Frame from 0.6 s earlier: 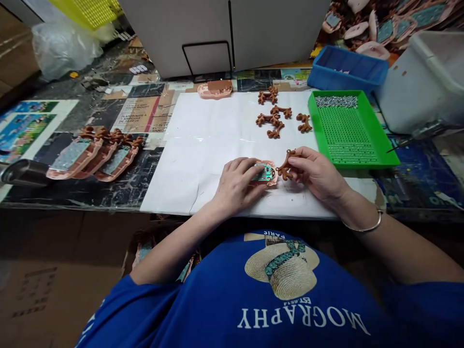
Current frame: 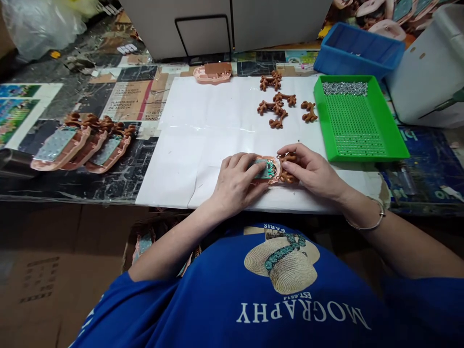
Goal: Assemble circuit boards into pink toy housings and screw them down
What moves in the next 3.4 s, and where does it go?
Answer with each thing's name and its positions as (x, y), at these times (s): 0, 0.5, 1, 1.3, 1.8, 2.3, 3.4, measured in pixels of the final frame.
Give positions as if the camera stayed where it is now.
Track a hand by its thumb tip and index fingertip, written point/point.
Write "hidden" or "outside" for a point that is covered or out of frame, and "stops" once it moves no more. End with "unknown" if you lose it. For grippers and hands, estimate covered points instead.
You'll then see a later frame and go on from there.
pink toy housing with green circuit board: (265, 169) (264, 170) (265, 171) (264, 171) (265, 171) (266, 171) (26, 116)
brown antler-shaped plastic piece: (286, 168) (282, 170) (280, 173) (278, 174) (282, 173) (282, 173) (39, 96)
left hand: (269, 183)/(266, 166) (270, 183)/(267, 167) (271, 183)/(268, 166) (270, 183)/(267, 167) (270, 184)/(267, 168) (270, 183)/(267, 169) (69, 119)/(31, 112)
right hand: (282, 165)/(277, 156) (280, 165)/(275, 162) (281, 171)/(272, 168) (278, 168)/(270, 167) (282, 163)/(278, 158) (282, 163)/(276, 163) (285, 163)/(285, 161)

